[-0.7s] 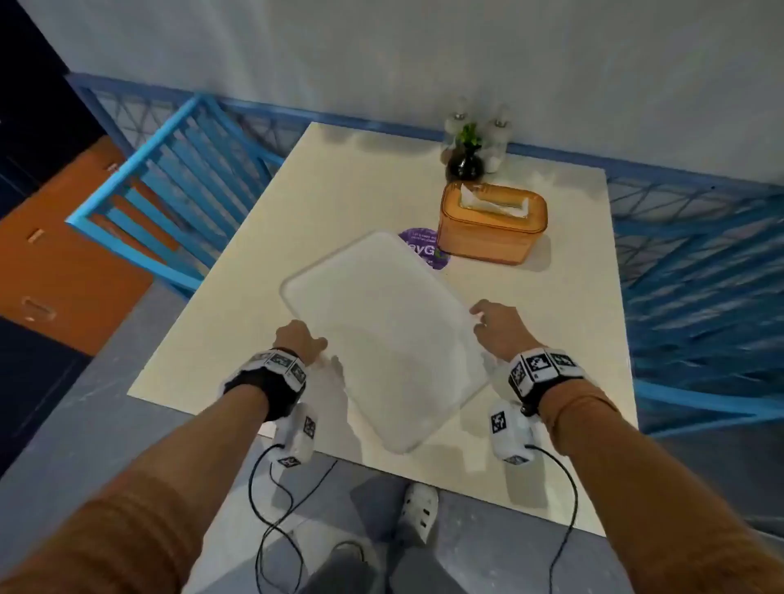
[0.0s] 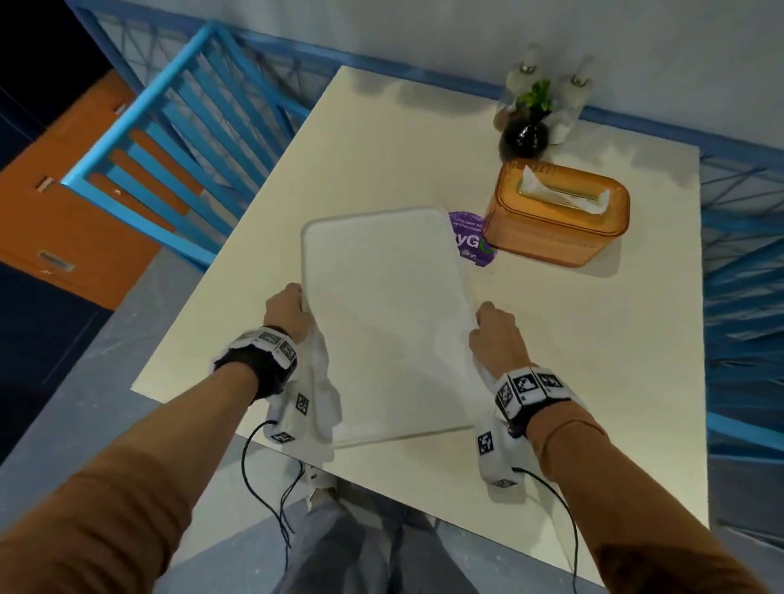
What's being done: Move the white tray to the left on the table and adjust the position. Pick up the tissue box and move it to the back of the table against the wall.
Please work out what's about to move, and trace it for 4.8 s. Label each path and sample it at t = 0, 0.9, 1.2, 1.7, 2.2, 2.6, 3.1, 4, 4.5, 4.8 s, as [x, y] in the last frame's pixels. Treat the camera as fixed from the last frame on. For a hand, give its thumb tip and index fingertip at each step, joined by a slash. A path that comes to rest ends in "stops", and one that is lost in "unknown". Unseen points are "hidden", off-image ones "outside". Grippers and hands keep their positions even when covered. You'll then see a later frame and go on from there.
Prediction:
white tray: [390, 321] [351, 287] [345, 248] [342, 228] [336, 233] [334, 226] stops
orange tissue box: [556, 213] [556, 213] [556, 213] [556, 213] [556, 213] [556, 213] [556, 213] [545, 230] [473, 165] [389, 80]
left hand: [307, 313]/[301, 297] [257, 297]/[264, 282] [258, 253]/[264, 240] [256, 234]/[261, 221] [249, 240]/[254, 228] [277, 220]/[276, 196] [481, 188]/[470, 189] [507, 212]/[498, 218] [424, 150]/[428, 156] [335, 60]/[348, 78]
right hand: [483, 331]/[480, 324] [412, 347]/[417, 344] [399, 299]/[399, 297] [394, 277]/[402, 275] [389, 284]/[392, 281] [423, 275]/[424, 273] [627, 241]/[622, 245] [606, 238]/[597, 235] [539, 178]/[535, 170] [443, 89]/[444, 82]

